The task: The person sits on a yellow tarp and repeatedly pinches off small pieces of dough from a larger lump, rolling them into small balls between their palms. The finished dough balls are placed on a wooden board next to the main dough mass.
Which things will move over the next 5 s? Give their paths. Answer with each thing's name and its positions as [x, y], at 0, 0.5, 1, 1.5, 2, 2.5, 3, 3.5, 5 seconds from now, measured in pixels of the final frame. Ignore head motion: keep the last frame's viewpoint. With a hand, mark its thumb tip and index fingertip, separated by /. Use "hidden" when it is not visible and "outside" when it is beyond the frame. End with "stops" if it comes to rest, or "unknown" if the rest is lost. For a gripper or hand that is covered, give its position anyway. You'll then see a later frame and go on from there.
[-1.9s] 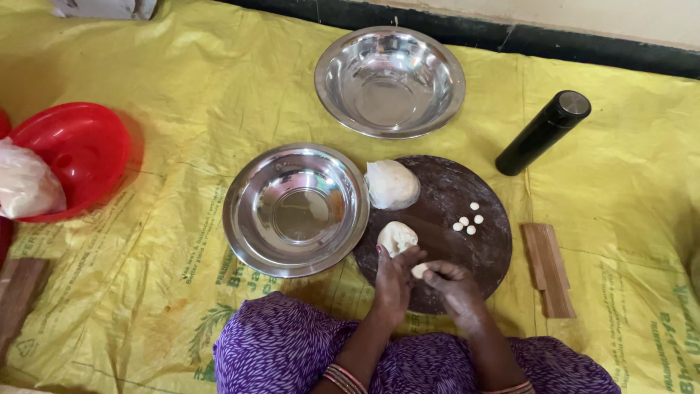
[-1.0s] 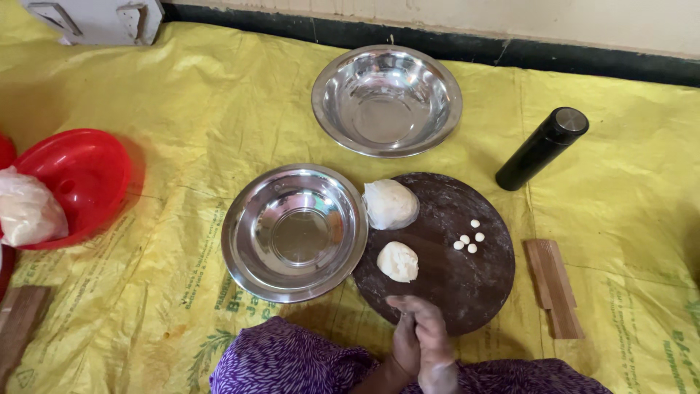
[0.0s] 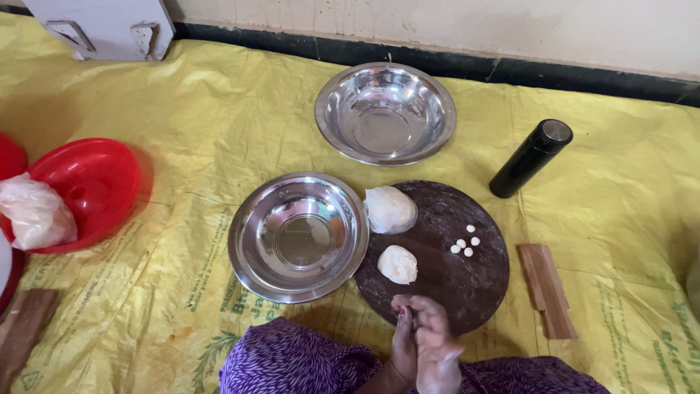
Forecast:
left hand: [396, 308]/[406, 300] [385, 299]/[440, 301] [396, 317]/[440, 295] [388, 311]/[437, 283] [348, 286]/[385, 264] [331, 281]/[354, 268] [362, 278]/[385, 275] [372, 275]/[391, 277] [423, 285]/[421, 283]
right hand: [458, 338]/[411, 299] [411, 339]/[407, 302] [396, 329]/[397, 290] [370, 377]/[365, 311] [412, 312]/[401, 299] [440, 297]/[436, 287] [414, 288]/[420, 277] [415, 289]/[417, 280] [436, 299]/[434, 290]

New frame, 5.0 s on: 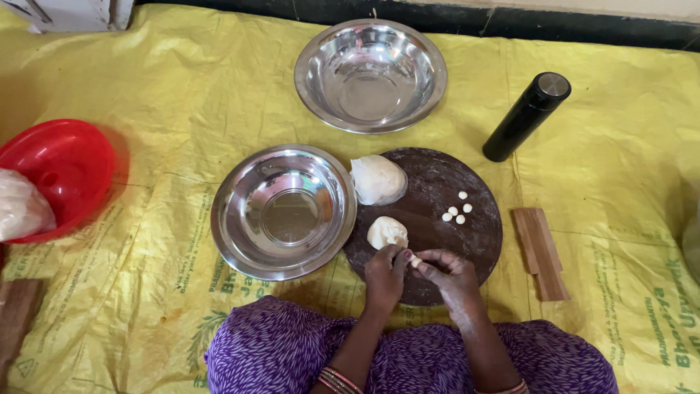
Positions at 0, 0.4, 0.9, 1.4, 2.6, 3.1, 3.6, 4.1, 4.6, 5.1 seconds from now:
left hand: [408, 251]/[406, 250] [406, 248]/[406, 257] [413, 253]/[411, 270] [411, 255]/[413, 251] [406, 268]/[407, 258] [400, 256]/[402, 249] [408, 261]/[405, 246] [406, 253]/[406, 246] [405, 248]/[403, 237] [401, 248]/[415, 254]
right hand: [422, 265]/[420, 256] [422, 268]/[421, 253] [416, 266]/[417, 256] [433, 258]/[437, 248] [411, 264]/[412, 254] [417, 261]/[429, 267] [443, 245]/[424, 244] [435, 255]/[429, 246] [433, 269]/[427, 241] [423, 263]/[419, 245]

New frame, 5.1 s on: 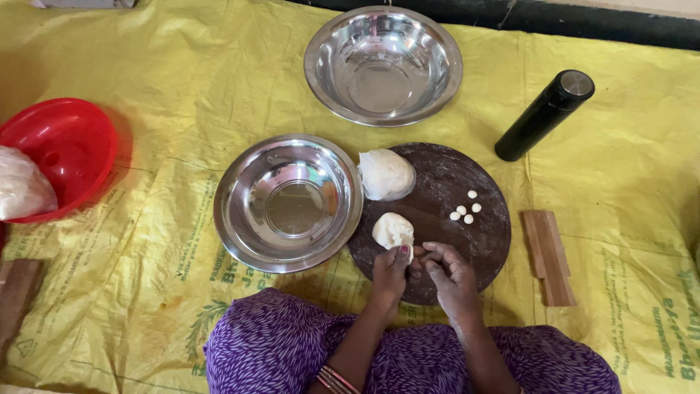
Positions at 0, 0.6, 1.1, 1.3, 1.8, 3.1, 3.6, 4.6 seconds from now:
left hand: [406, 246]/[421, 253] [394, 248]/[405, 239] [398, 245]/[409, 243] [397, 246]/[409, 239] [402, 245]/[411, 238] [390, 276]/[417, 260] [386, 281]/[423, 255] [362, 312]/[380, 272]
right hand: [429, 263]/[425, 244] [423, 277]/[403, 249] [435, 265]/[429, 247] [422, 270]/[418, 246] [426, 266]/[425, 241] [386, 292]/[380, 251] [410, 278]/[400, 255] [369, 355]/[353, 291]

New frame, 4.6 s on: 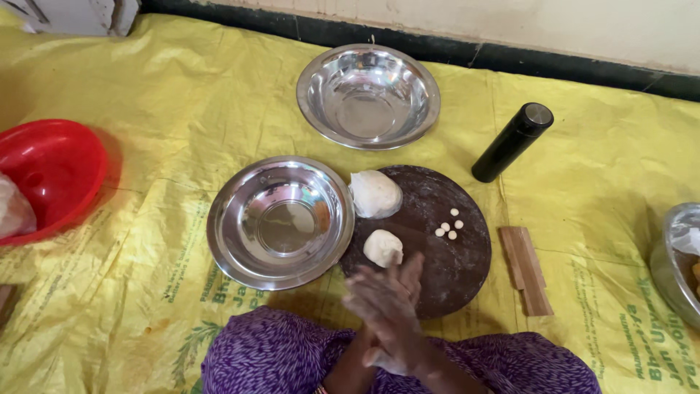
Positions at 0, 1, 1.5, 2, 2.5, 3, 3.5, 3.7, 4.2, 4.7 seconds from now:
left hand: [363, 316]/[379, 276] [366, 288]/[403, 255] [388, 263]/[424, 258] [383, 328]/[429, 271] [371, 327]/[372, 291] [408, 285]/[433, 286] [389, 291]/[402, 280] [411, 284]/[427, 290] [390, 336]/[406, 273] [378, 338]/[403, 274]
right hand: [374, 354]/[355, 295] [390, 326]/[377, 277] [455, 278]/[441, 243] [391, 339]/[361, 286] [400, 335]/[388, 281] [479, 285]/[435, 255] [410, 349]/[407, 280] [470, 328]/[439, 261] [399, 338]/[416, 270] [359, 286]/[408, 259]

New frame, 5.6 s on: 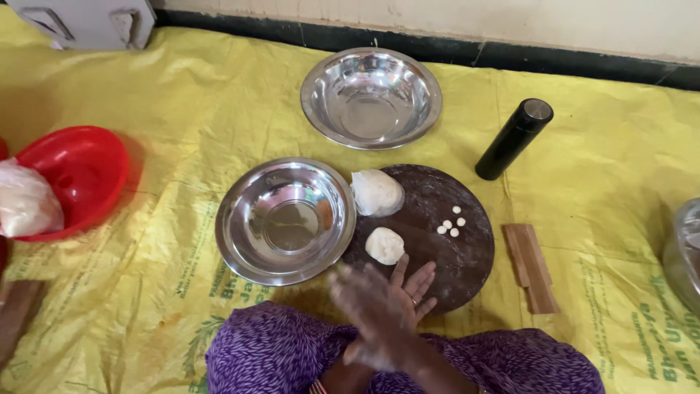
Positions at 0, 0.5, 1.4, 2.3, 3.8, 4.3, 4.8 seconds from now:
small white dough ball: hidden hidden [407, 276] hidden [455, 226] stops
left hand: [347, 312]/[399, 255] [341, 267]/[379, 239] [325, 257]/[361, 239] [332, 254]/[364, 237] [353, 259]/[376, 256] [363, 254]/[379, 248] [363, 251]/[379, 247]
right hand: [348, 352]/[337, 294] [365, 317]/[355, 280] [416, 270]/[397, 260] [458, 239]/[457, 234] [391, 258]/[396, 249] stops

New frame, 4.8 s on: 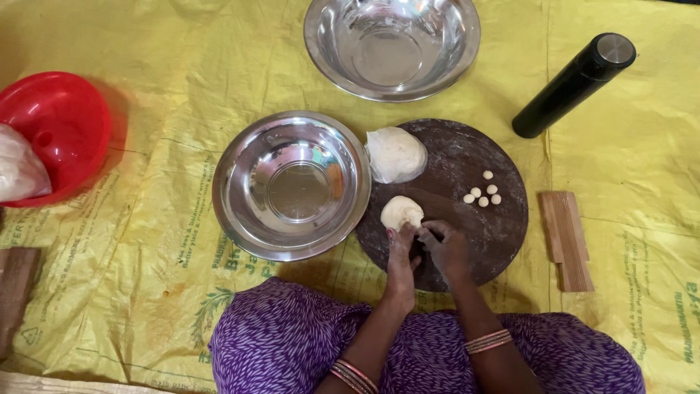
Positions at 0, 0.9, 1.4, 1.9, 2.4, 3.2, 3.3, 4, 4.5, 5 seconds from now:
small white dough piece: [416, 223] [418, 261] hidden hidden hidden [408, 319] [406, 316] hidden hidden hidden
left hand: [388, 231]/[405, 223] [390, 230]/[435, 224] [400, 245]/[420, 231] [377, 260]/[423, 253] [396, 258]/[410, 246] [387, 255]/[418, 245] [387, 254]/[415, 246] [405, 259]/[441, 263] [437, 287]/[438, 275] [406, 267]/[449, 277]
right hand: [422, 232]/[426, 227] [424, 265]/[424, 254] [422, 310]/[407, 296] [389, 287]/[380, 254] [475, 264]/[428, 233] [477, 292]/[405, 245] [483, 285]/[416, 241] [408, 313]/[407, 256] [510, 293]/[444, 253] [422, 326]/[415, 273]

